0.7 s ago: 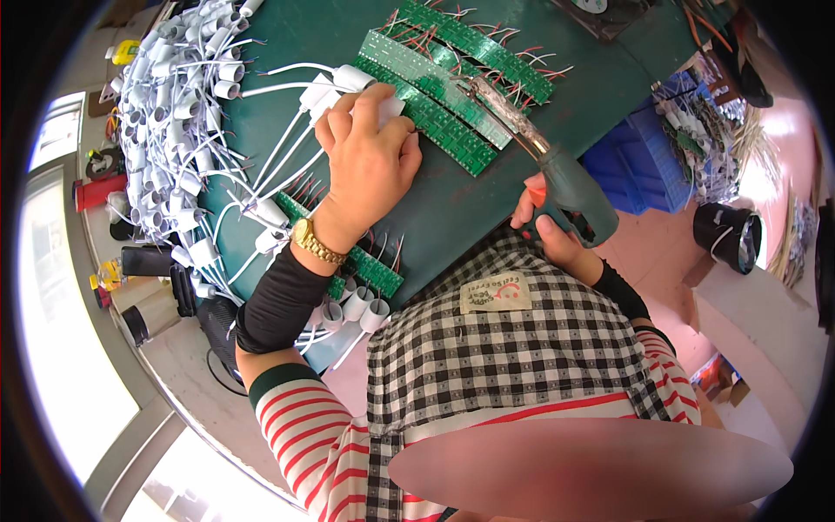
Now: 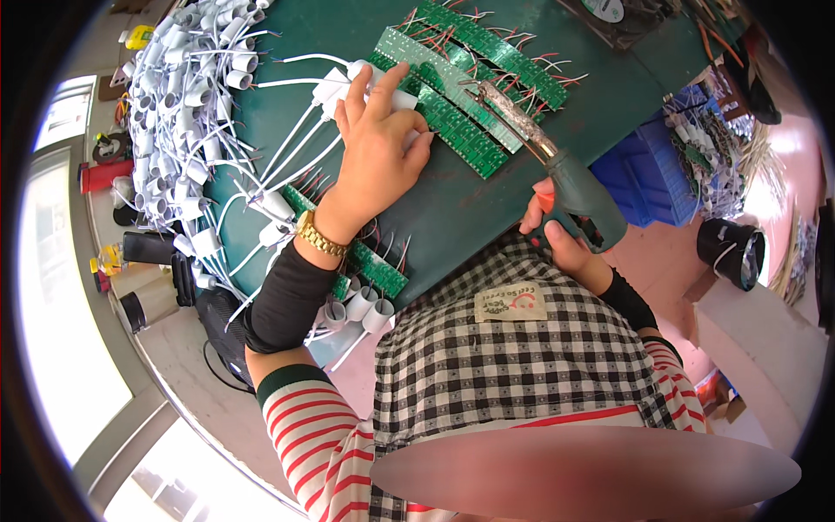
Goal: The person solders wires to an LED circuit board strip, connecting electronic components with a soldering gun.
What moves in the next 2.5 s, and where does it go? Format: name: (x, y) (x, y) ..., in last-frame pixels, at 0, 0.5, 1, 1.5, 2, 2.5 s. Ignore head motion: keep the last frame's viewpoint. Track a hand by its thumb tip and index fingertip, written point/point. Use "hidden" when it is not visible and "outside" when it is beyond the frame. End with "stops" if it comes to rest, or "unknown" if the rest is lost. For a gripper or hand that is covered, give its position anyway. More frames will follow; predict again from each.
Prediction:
white lamp socket with wire: (408, 137) (412, 143) (405, 153) (336, 113) (415, 154) (413, 151)
left hand: (420, 138)/(418, 132) (423, 142)/(421, 141) (414, 140)/(415, 139) (339, 82)/(354, 90) (431, 143)/(430, 135) (429, 144)/(423, 134)

